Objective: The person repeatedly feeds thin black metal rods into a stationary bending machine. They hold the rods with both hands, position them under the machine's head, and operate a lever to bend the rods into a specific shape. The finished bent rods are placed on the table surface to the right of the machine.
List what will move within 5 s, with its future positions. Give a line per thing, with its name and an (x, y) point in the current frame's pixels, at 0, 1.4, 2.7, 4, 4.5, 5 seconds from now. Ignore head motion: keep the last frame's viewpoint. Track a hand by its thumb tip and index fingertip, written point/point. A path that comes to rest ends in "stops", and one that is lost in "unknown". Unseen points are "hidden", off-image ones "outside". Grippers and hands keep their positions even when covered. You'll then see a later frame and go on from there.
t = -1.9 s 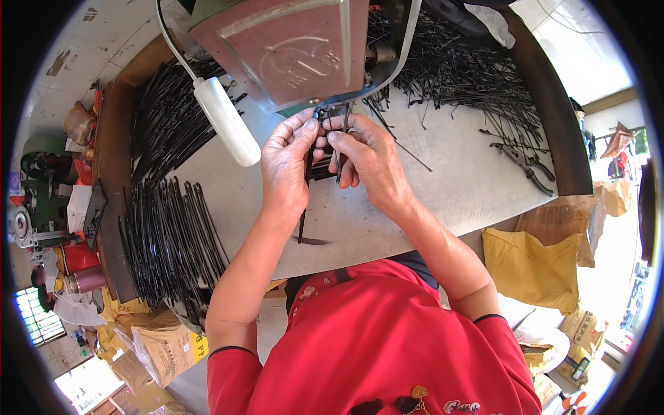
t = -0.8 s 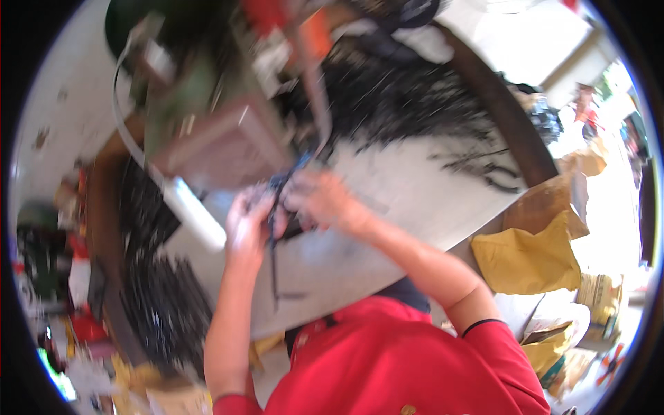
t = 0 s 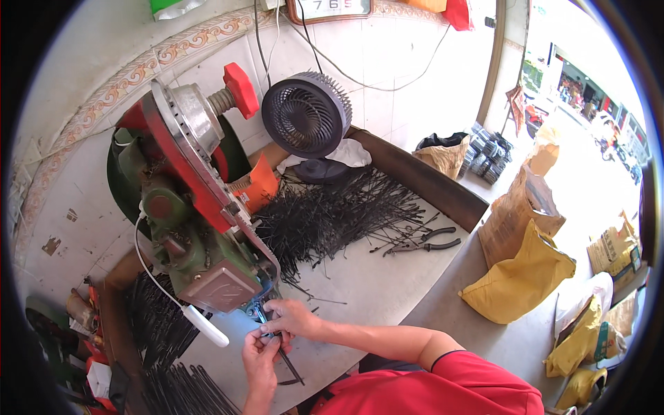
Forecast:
black folding metal rib: (282, 355) (253, 303) (252, 300) (269, 344) stops
left hand: (274, 336)/(269, 329) (242, 311)/(237, 311) (238, 311)/(233, 310) (257, 308)/(256, 305) stops
right hand: (264, 326)/(264, 315) (290, 280)/(285, 284) (281, 271)/(277, 278) (267, 309)/(270, 312) stops

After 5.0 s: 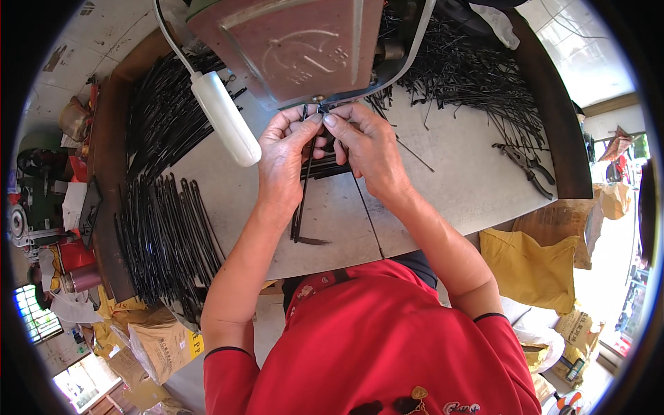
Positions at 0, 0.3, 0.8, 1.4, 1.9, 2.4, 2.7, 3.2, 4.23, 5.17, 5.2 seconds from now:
black folding metal rib: (305, 178) (304, 177) (299, 177) (304, 179) (324, 186) (327, 188) (326, 181) (331, 177) (329, 178) hidden hidden
thin black wire rod: (357, 186) (359, 182) (368, 184) (367, 183) (367, 187) (374, 188) (379, 180) (371, 174) (373, 179) hidden hidden
left hand: (317, 116)/(315, 112) (318, 117)/(315, 111) (312, 112)/(312, 110) (317, 116)/(314, 113) (325, 137)/(315, 138) (327, 134)/(313, 136) (328, 129)/(313, 132) (327, 120)/(310, 123) (327, 118)/(308, 123) (307, 167)/(306, 156) (311, 163)/(309, 153)
right hand: (332, 120)/(329, 128) (332, 117)/(327, 124) (330, 114)/(326, 123) (333, 114)/(325, 122) (341, 132)/(335, 140) (345, 134)/(335, 140) (345, 126)/(335, 133) (340, 120)/(329, 127) (340, 120)/(332, 131) (432, 154)/(430, 149) (432, 154)/(431, 149)

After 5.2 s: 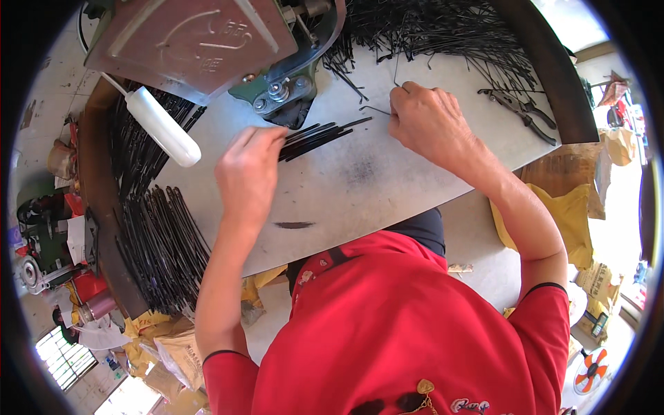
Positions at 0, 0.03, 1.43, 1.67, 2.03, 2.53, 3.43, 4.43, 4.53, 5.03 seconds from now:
short black metal rod: (295, 134) (298, 132) (270, 125) (268, 126) (269, 128) (269, 128) (270, 127) stops
left hand: (275, 151)/(273, 140) (279, 146)/(276, 136) (273, 108)/(271, 93) stops
right hand: (409, 111)/(406, 107) (409, 111)/(407, 106) (315, 112)/(309, 103) (317, 112)/(309, 101) (318, 114)/(306, 98) (316, 114)/(306, 96) (308, 115)/(299, 97) (308, 110)/(298, 92) (307, 111)/(298, 93) (315, 122)/(301, 99)

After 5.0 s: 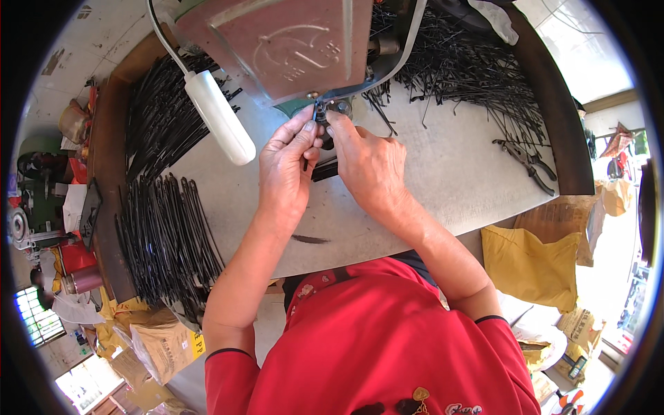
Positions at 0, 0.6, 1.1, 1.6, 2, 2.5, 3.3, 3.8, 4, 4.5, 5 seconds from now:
short black metal rod: (309, 140) (323, 121) (393, 157) (339, 225) (388, 189) (362, 160) (340, 141) (340, 142) (339, 142) (338, 139) (345, 140)
black folding metal rib: hidden hidden hidden hidden (185, 161) (191, 130) (300, 169) (303, 173) (304, 173) (310, 175) (317, 180)
left hand: (312, 125)/(313, 111) (315, 125)/(314, 118) (286, 148)/(288, 140) (227, 120)/(224, 111) (229, 122)/(226, 118) (257, 116)/(260, 114) (313, 121)/(312, 112) (312, 118)/(312, 108) (313, 121)/(313, 111) (314, 120)/(312, 109) (318, 119)/(311, 118)
right hand: (347, 146)/(339, 122) (341, 133)/(340, 124) (379, 163)/(376, 145) (354, 230)/(334, 217) (377, 182)/(372, 176) (356, 148)/(344, 148) (334, 124)/(325, 124) (333, 125)/(325, 125) (333, 126)/(325, 127) (332, 127)/(326, 125) (334, 125)/(334, 131)

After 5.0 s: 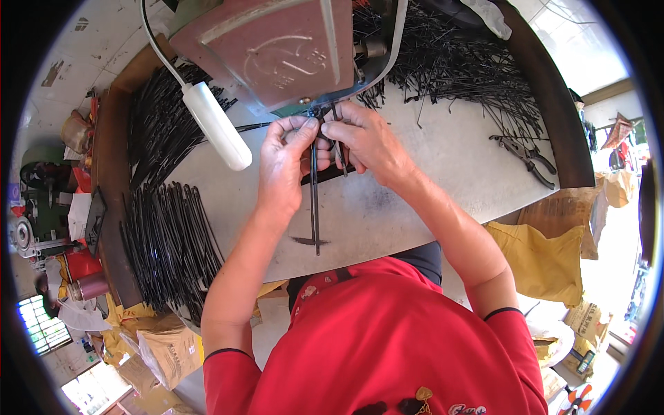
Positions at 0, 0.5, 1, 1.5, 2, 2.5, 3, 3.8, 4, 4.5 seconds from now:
short black metal rod: (340, 141) (330, 149) (321, 148) (353, 108) (357, 107) (355, 111) (358, 105) (358, 112) (355, 102) (348, 105)
black folding metal rib: (314, 182) (328, 188) (316, 176) (294, 118) stops
left hand: (314, 122)/(307, 121) (321, 152)/(316, 145) (326, 166)/(316, 150) (276, 124)/(267, 123) (281, 121)/(274, 124) (280, 123)/(277, 124) (281, 121)/(274, 123) (281, 120)/(279, 119) (277, 115)/(276, 113) (279, 119)/(273, 118)
right hand: (329, 126)/(330, 133) (324, 131)/(323, 127) (323, 138)/(323, 134) (367, 102)/(357, 103) (371, 102)/(358, 100) (366, 103)/(355, 106) (371, 97)/(357, 99) (370, 106)/(356, 110) (366, 95)/(354, 103) (364, 93)/(351, 101)

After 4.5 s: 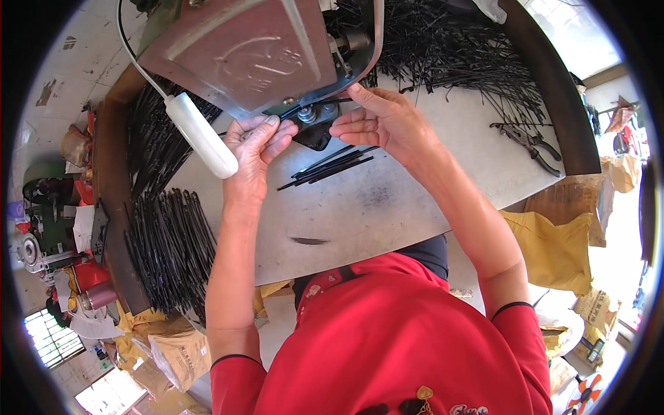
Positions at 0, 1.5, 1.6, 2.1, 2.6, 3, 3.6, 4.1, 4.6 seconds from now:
black folding metal rib: (284, 115) (276, 194) (276, 193) (305, 179) (301, 181) (302, 181) (305, 182) (301, 183) (318, 190)
thin black wire rod: hidden (416, 112) (403, 127) (354, 185) (351, 185) (351, 184) (353, 186) (366, 177) (364, 185)
left hand: (272, 120)/(267, 119) (256, 136)/(261, 132) (263, 139)/(265, 131) (304, 121)/(300, 116) (302, 119)/(301, 112) (302, 118)/(301, 112) (301, 116)/(301, 111) (300, 116)/(299, 113) (312, 133)/(305, 137)
right hand: (355, 88)/(344, 97) (432, 99)/(432, 89) (382, 133)/(379, 121) (321, 120)/(319, 129) (319, 118)/(316, 126) (317, 118)/(315, 126) (318, 117)/(316, 125) (316, 114)/(317, 123) (331, 134)/(324, 139)

